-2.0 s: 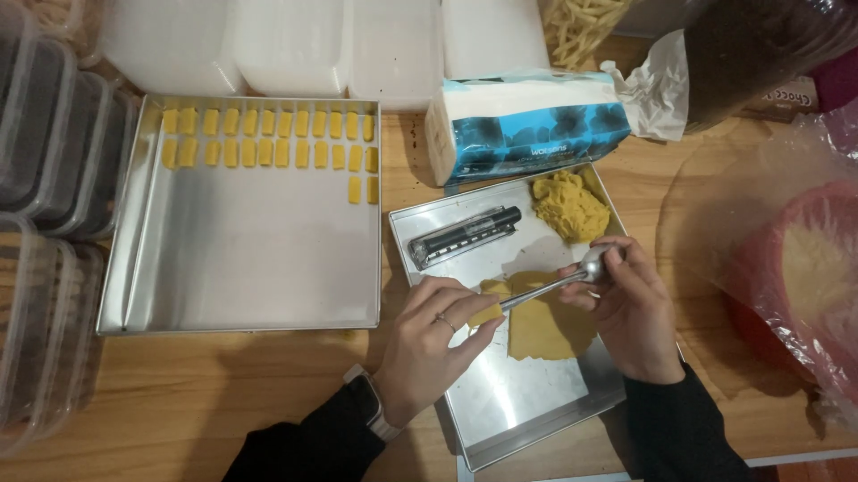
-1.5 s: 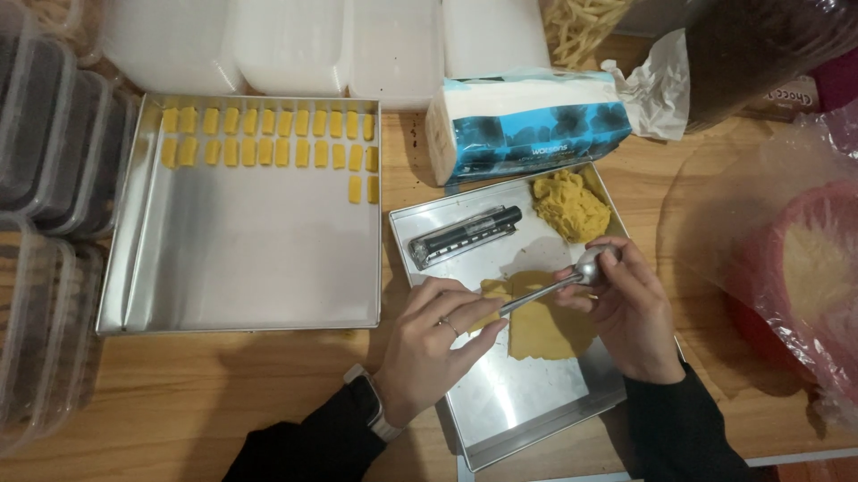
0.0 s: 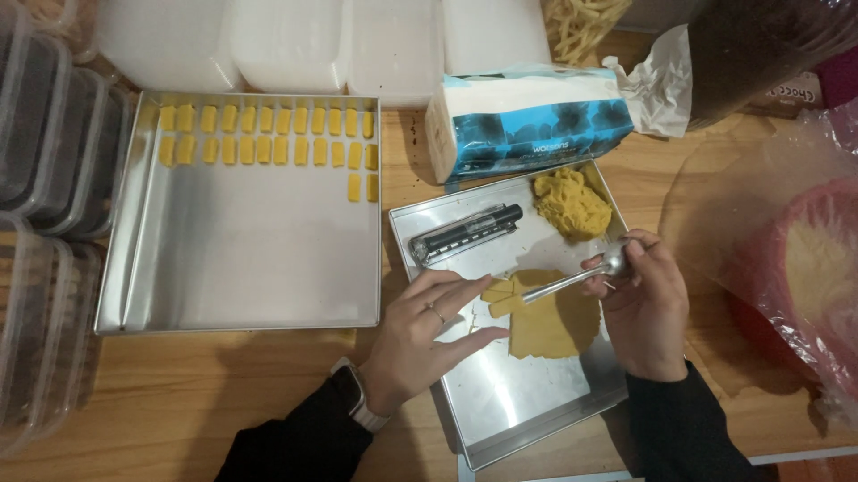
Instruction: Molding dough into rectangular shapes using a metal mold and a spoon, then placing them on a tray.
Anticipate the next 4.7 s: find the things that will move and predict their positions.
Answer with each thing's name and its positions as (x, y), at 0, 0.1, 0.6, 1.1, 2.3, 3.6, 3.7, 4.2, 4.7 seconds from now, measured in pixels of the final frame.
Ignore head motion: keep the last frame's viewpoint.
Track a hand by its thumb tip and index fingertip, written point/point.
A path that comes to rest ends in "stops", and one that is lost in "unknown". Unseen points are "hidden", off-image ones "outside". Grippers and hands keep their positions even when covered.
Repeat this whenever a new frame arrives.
metal spoon: (576, 277) (577, 277) (574, 274) (572, 287) (541, 321) (549, 310) (551, 307) (562, 284) (562, 279)
rectangular yellow dough piece: (505, 305) (506, 304) (497, 297) (504, 324) (506, 405) (507, 383) (509, 377) (499, 329) (493, 319)
left hand: (504, 337)/(489, 275) (497, 329)/(492, 279) (492, 319)/(490, 282) (506, 362)/(513, 307) (507, 430)/(527, 401) (512, 408)/(536, 372) (516, 408)/(544, 352) (505, 356)/(505, 284) (497, 330)/(509, 303)
right hand: (633, 247)/(626, 239) (632, 248)/(629, 237) (628, 249)/(623, 240) (622, 251)/(616, 246) (561, 279)/(543, 240) (584, 260)/(564, 230) (584, 260)/(566, 230) (611, 247)/(598, 227) (608, 249)/(597, 230)

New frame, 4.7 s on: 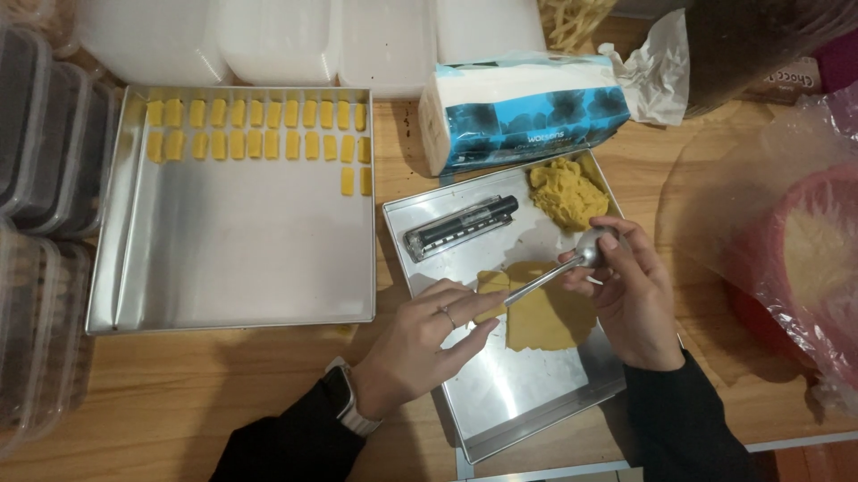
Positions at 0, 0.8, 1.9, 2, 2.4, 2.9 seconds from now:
left hand: (493, 324)/(506, 296) (492, 319)/(492, 291) (493, 320)/(497, 278) (494, 320)/(496, 277) (491, 317)/(493, 288) (492, 318)/(492, 285)
right hand: (605, 240)/(594, 221) (598, 250)/(594, 239) (610, 246)/(605, 235) (612, 245)/(604, 235) (618, 245)/(611, 234) (620, 243)/(614, 233)

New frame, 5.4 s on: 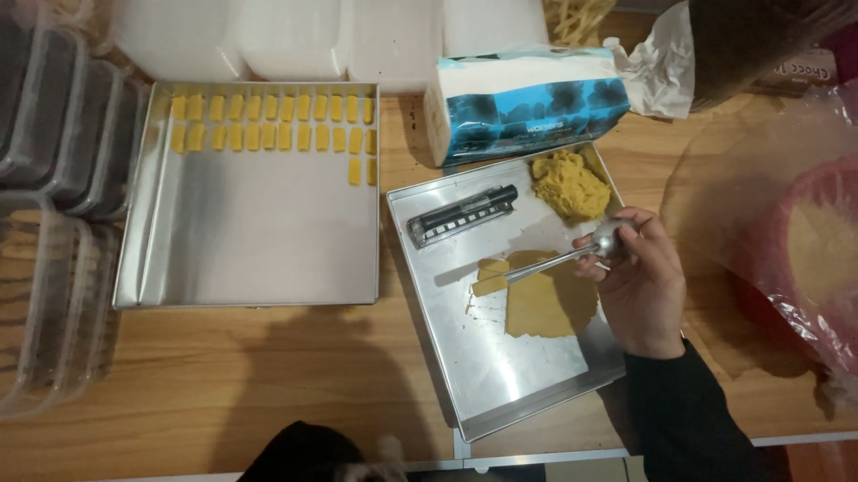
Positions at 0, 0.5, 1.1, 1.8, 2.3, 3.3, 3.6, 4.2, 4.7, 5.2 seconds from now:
metal spoon: (566, 257) (568, 258) (569, 258) (568, 259) (566, 261) (557, 286) (556, 286) (555, 268) (560, 260) (558, 259)
rectangular yellow dough piece: (489, 285) (491, 286) (496, 289) (495, 286) (495, 295) (501, 347) (499, 345) (484, 303) (483, 286) (480, 282)
right hand: (630, 229)/(621, 213) (624, 232)/(618, 220) (625, 230)/(619, 220) (623, 231)/(615, 220) (622, 229)/(615, 218) (595, 240)/(581, 229) (595, 240)/(581, 226) (601, 236)/(596, 225) (612, 232)/(604, 219) (619, 231)/(613, 217)

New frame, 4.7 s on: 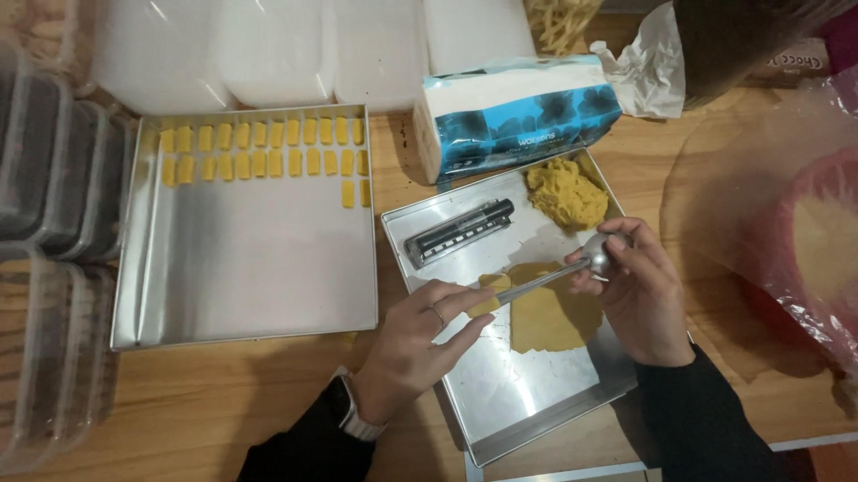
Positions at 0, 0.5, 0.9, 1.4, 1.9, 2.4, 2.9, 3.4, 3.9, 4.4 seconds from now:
rectangular yellow dough piece: (483, 305) (480, 302) (472, 311) (462, 300) (321, 224) (321, 191) (326, 194) stops
left hand: (486, 322)/(487, 288) (484, 318)/(486, 287) (486, 325)/(486, 287) (474, 310)/(479, 279) (346, 226)/(327, 198) (322, 180)/(322, 172) (327, 181)/(322, 179) (322, 184)/(320, 179) (318, 188)/(322, 175) (320, 192)/(318, 194)
right hand: (611, 242)/(603, 230) (618, 240)/(611, 227) (608, 244)/(602, 230) (620, 239)/(615, 228) (615, 238)/(611, 227) (615, 239)/(610, 227) (615, 240)/(611, 228) (616, 240)/(611, 228) (617, 239)/(612, 227) (620, 241)/(624, 226)

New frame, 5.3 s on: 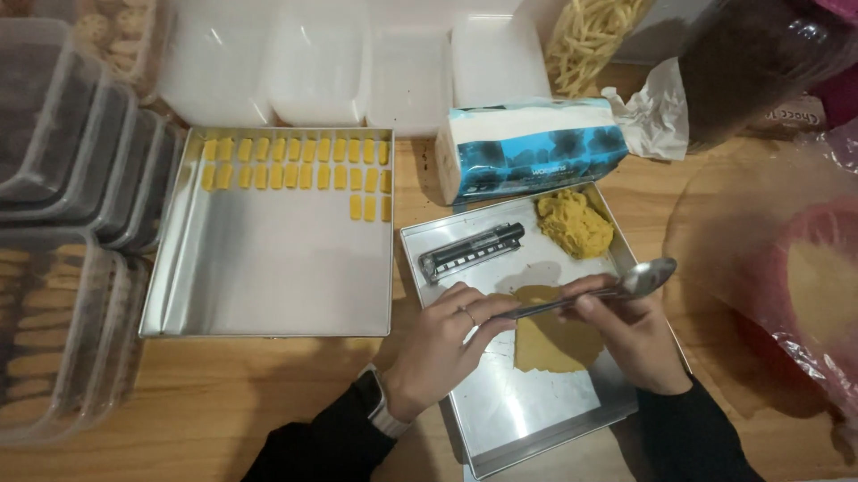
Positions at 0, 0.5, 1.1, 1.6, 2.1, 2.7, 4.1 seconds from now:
metal spoon: (593, 296) (614, 274) (600, 293) (599, 296) (596, 297) (585, 303) (590, 295)
left hand: (513, 324)/(519, 300) (487, 311)/(502, 290) (482, 313)/(501, 296) (480, 314)/(500, 296) (479, 314)/(500, 298) (481, 315)/(499, 299) (475, 329)/(487, 312)
right hand: (584, 304)/(569, 292) (605, 274)/(593, 273) (567, 297)/(564, 291) (562, 303)/(552, 306) (558, 306)/(557, 289) (551, 317)/(551, 290) (575, 295)/(642, 270)

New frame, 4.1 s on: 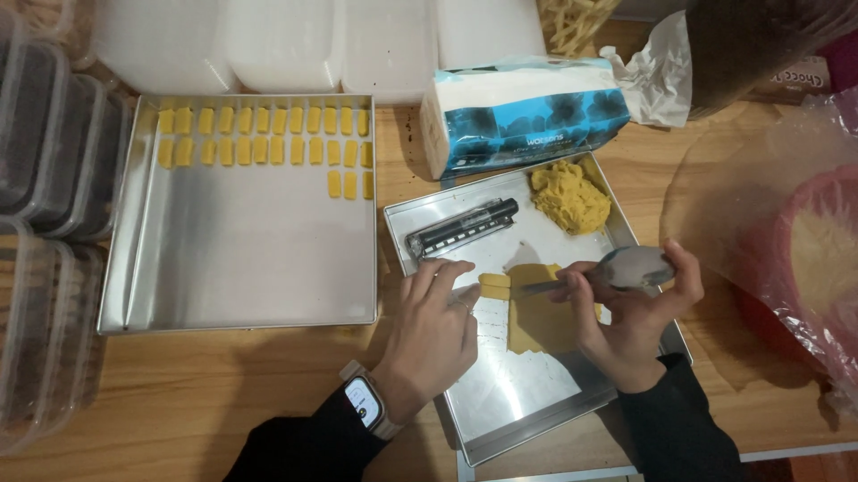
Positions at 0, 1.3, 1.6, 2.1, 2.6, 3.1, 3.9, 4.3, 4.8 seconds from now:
left hand: (466, 314)/(478, 296) (466, 310)/(476, 297) (466, 311)/(476, 297) (465, 311)/(477, 296) (465, 311)/(476, 296) (466, 310)/(475, 295) (464, 311)/(475, 295) (464, 310)/(474, 294) (498, 309)/(486, 255)
right hand: (573, 278)/(648, 253) (582, 274)/(652, 248) (583, 274)/(654, 247) (583, 270)/(649, 246) (578, 274)/(640, 252) (577, 273)/(640, 254) (571, 278)/(627, 251) (567, 280)/(618, 251) (605, 265)/(639, 241)

